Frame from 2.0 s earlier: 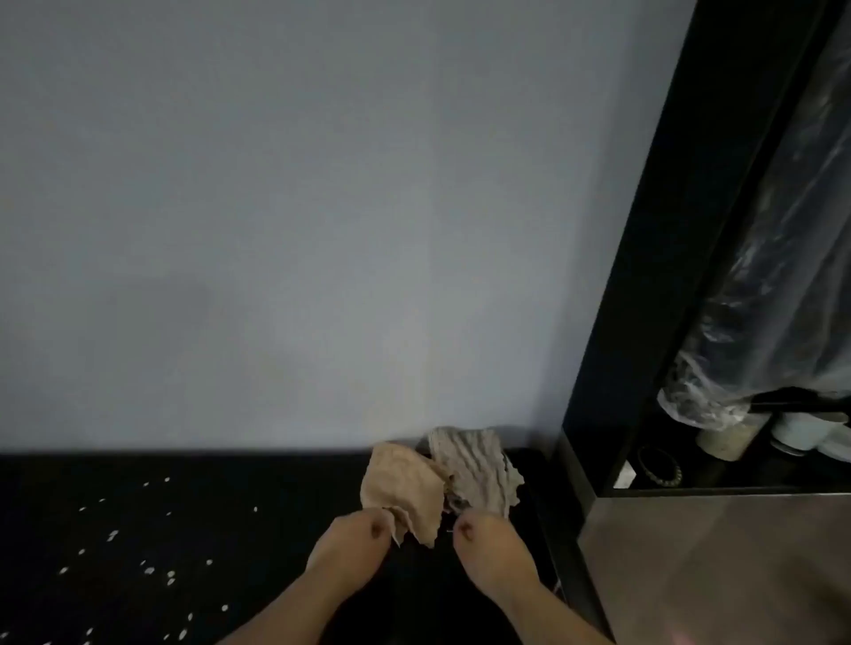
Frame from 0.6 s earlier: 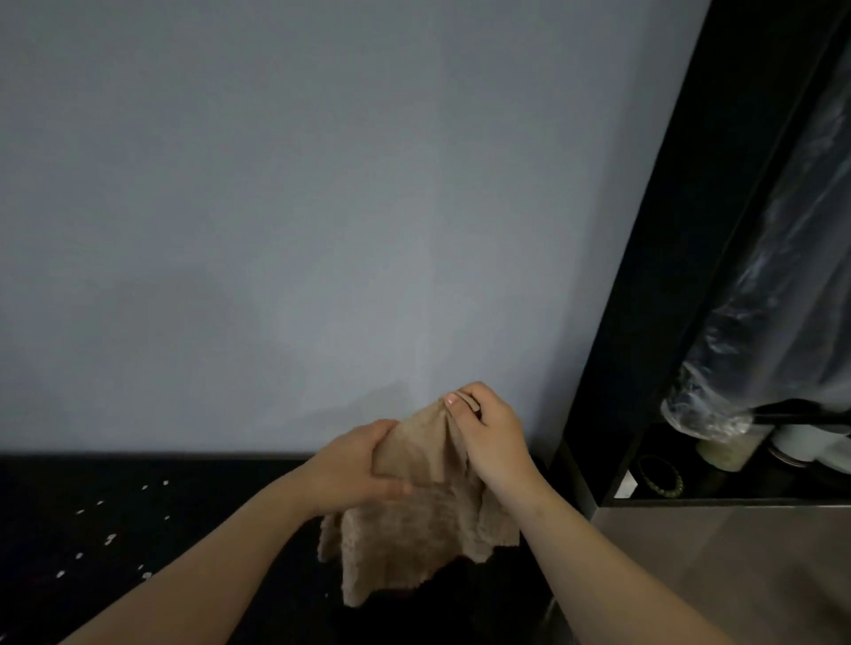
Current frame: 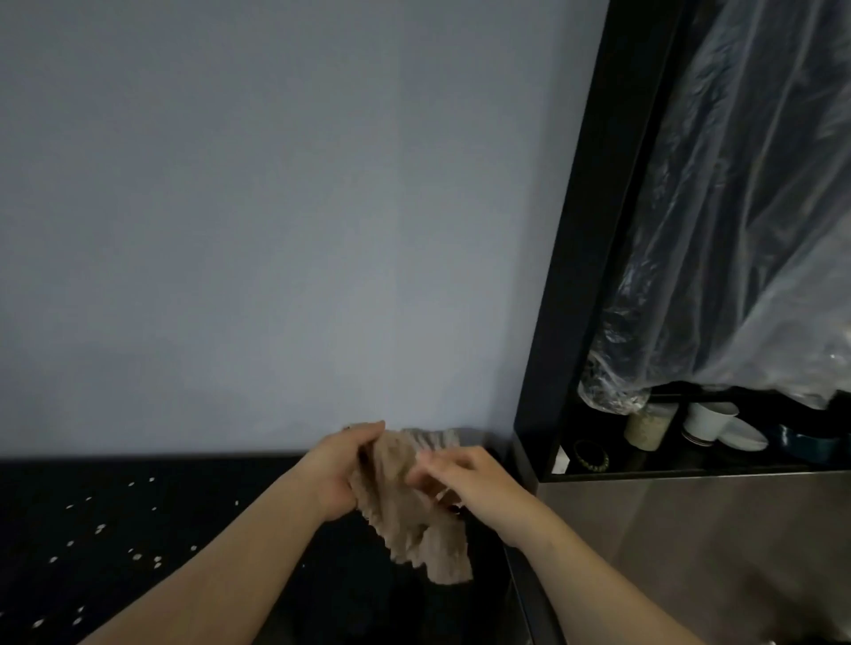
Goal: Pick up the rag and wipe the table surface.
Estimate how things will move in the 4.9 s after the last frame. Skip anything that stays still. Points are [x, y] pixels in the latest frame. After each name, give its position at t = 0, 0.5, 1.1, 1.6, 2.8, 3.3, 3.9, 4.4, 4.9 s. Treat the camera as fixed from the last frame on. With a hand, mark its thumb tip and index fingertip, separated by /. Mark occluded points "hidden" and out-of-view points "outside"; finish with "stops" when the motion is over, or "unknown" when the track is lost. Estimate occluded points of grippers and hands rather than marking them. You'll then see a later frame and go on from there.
beige rag: [407, 505] [425, 519] [430, 509] [471, 522] [475, 540] [481, 547] [467, 554] [388, 525] [371, 501]
left hand: [390, 420]/[408, 441] [394, 472]/[397, 464] [394, 464]/[412, 471] [405, 482]/[420, 478] [379, 544]/[378, 506] [380, 545]/[377, 506] [351, 530]/[345, 485] [320, 534]/[320, 494] [315, 534]/[312, 491]
right hand: [409, 451]/[399, 472] [458, 464]/[455, 477] [438, 460]/[446, 480] [485, 475]/[487, 472] [464, 543]/[458, 526] [446, 534]/[447, 513] [430, 553]/[434, 526] [350, 533]/[355, 506] [355, 495]/[349, 464]

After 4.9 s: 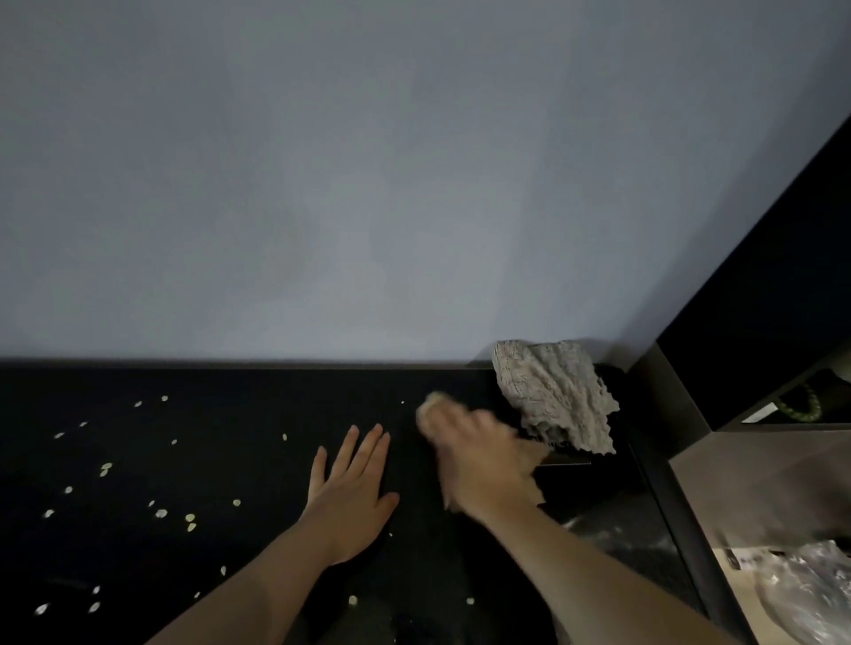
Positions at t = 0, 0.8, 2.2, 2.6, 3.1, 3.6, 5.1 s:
beige rag: [476, 452] [461, 498] [657, 607] outside outside outside [501, 561]
left hand: [395, 483]/[383, 422] [383, 480]/[374, 417] [469, 564]/[460, 499] [477, 607]/[463, 533] outside/[471, 569] outside/[471, 575] [347, 514]/[325, 455]
right hand: [445, 434]/[432, 391] [422, 512]/[396, 486] [598, 594]/[576, 538] outside/[570, 600] outside outside/[642, 608] [466, 565]/[445, 512]

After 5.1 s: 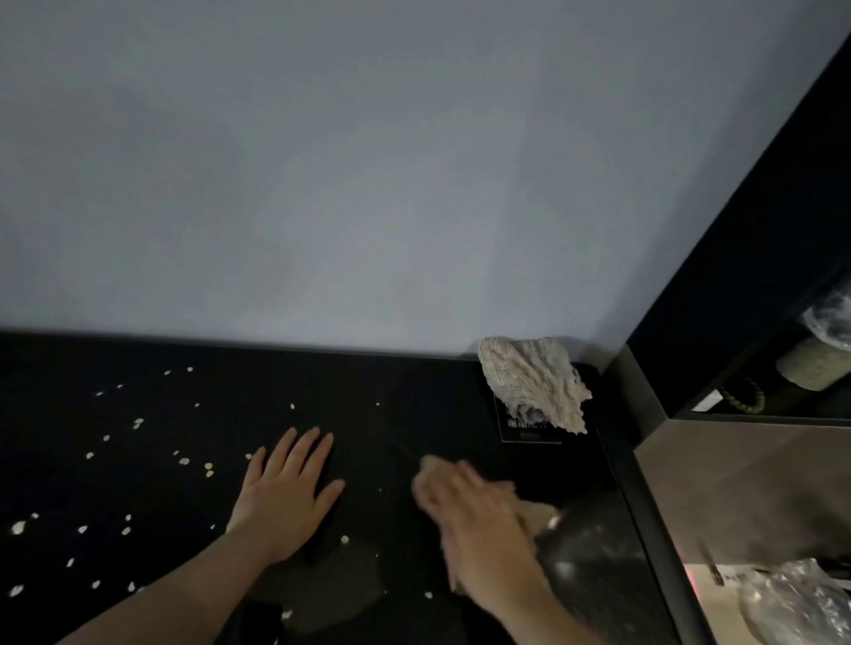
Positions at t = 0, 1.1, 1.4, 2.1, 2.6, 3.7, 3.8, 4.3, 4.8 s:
beige rag: [473, 516] [397, 440] [465, 413] [328, 418] [320, 461] [443, 419] [409, 435] [434, 529] [424, 563]
left hand: [343, 470]/[327, 421] [287, 467]/[266, 400] [281, 450]/[264, 403] [269, 450]/[260, 398] [265, 450]/[262, 400] [265, 442]/[268, 397] [266, 439]/[271, 397] [366, 477]/[360, 427] [367, 495]/[374, 447]
right hand: [443, 518]/[428, 474] [368, 424]/[359, 400] [440, 389]/[450, 362] [308, 423]/[282, 403] [287, 471]/[261, 450] [419, 397]/[418, 368] [379, 415]/[380, 384] [396, 547]/[383, 505] [382, 571]/[360, 523]

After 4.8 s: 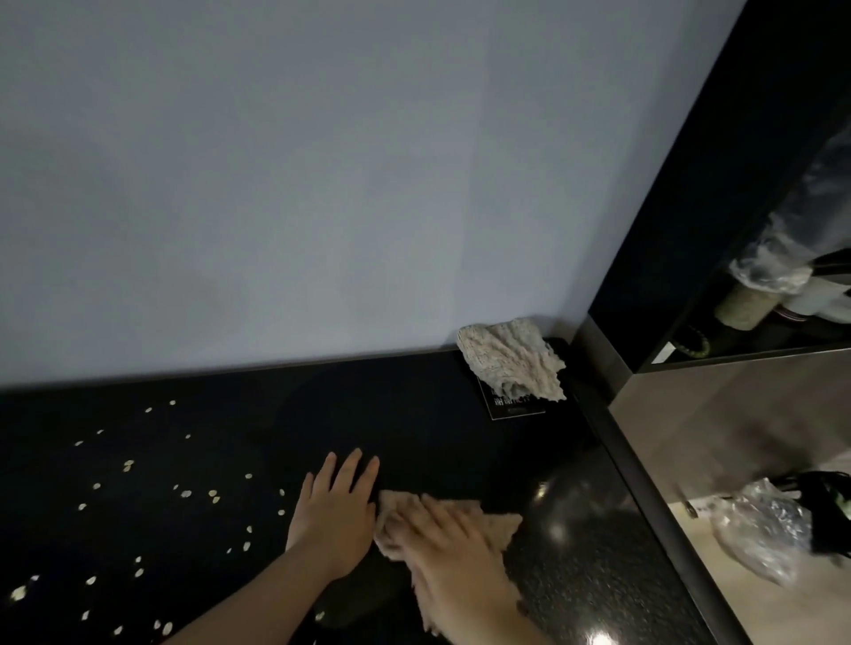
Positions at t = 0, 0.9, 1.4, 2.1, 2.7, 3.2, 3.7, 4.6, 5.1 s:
beige rag: [443, 543] [544, 585] [611, 617] outside outside outside outside outside outside
left hand: [377, 492]/[376, 446] [443, 515]/[434, 469] [469, 548]/[464, 496] outside/[249, 627] outside outside/[250, 644] outside outside outside
right hand: [404, 558]/[377, 518] [510, 626]/[484, 568] [583, 617]/[557, 582] outside/[519, 588] outside/[412, 638] outside/[498, 623] outside outside outside

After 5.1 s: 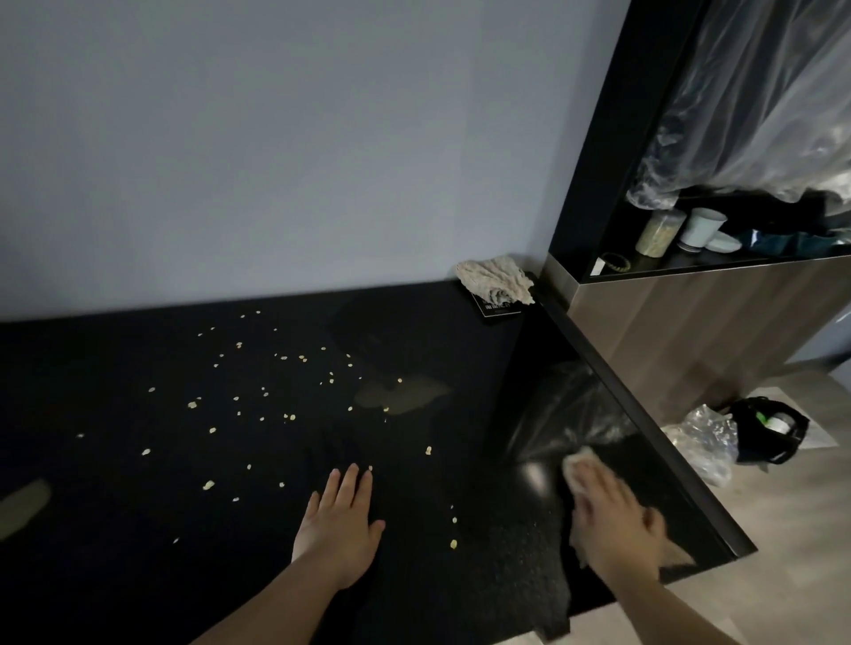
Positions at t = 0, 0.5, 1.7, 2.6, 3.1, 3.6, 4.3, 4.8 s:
beige rag: [612, 516] [656, 517] [504, 524] [504, 491] [460, 492] [406, 510] [408, 477] [450, 445]
left hand: [380, 510]/[364, 459] [388, 516]/[367, 473] [359, 540]/[342, 485] [356, 531]/[340, 477] [342, 526]/[343, 474] [307, 501]/[289, 459] [311, 452]/[292, 418] [312, 452]/[293, 416]
right hand: [579, 487]/[581, 448] [625, 488]/[622, 452] [465, 509]/[463, 467] [474, 513]/[472, 484] [425, 495]/[425, 466] [373, 519]/[370, 481] [379, 472]/[372, 445] [424, 436]/[426, 416]

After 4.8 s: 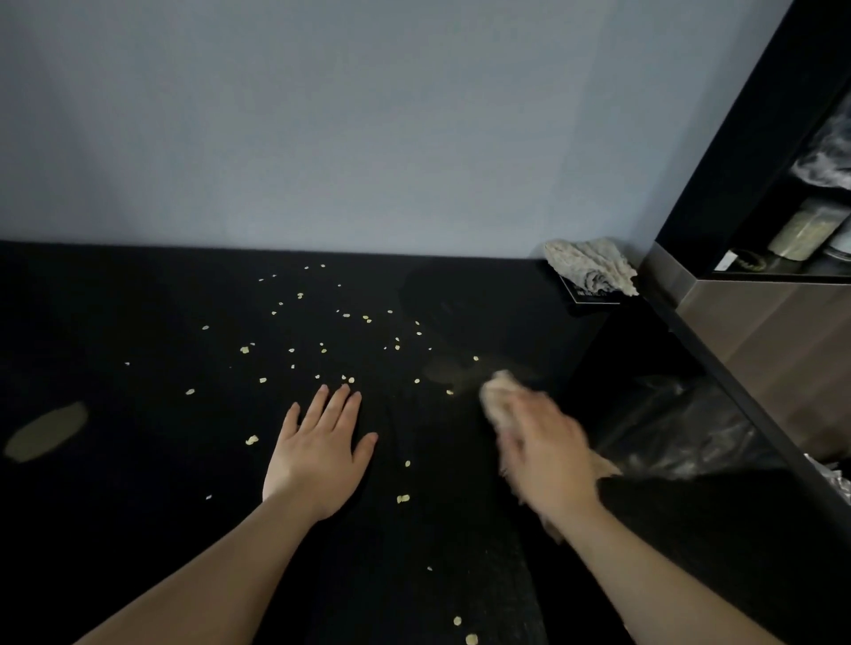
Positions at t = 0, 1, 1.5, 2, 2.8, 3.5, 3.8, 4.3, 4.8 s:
beige rag: [537, 443] [524, 395] [552, 398] [535, 389] [468, 349] [543, 343] [466, 350] [479, 353] [486, 357]
left hand: [371, 422]/[354, 378] [352, 413]/[335, 375] [352, 413]/[335, 375] [349, 392]/[344, 367] [334, 377]/[298, 348] [334, 378]/[299, 349] [333, 377]/[300, 348] [332, 377]/[301, 349] [327, 368]/[312, 334]
right hand: [508, 426]/[507, 403] [501, 379]/[493, 356] [524, 377]/[532, 351] [507, 369]/[518, 347] [443, 336]/[441, 320] [518, 323]/[530, 310] [447, 350]/[435, 322] [460, 348]/[459, 328] [453, 341]/[462, 317]

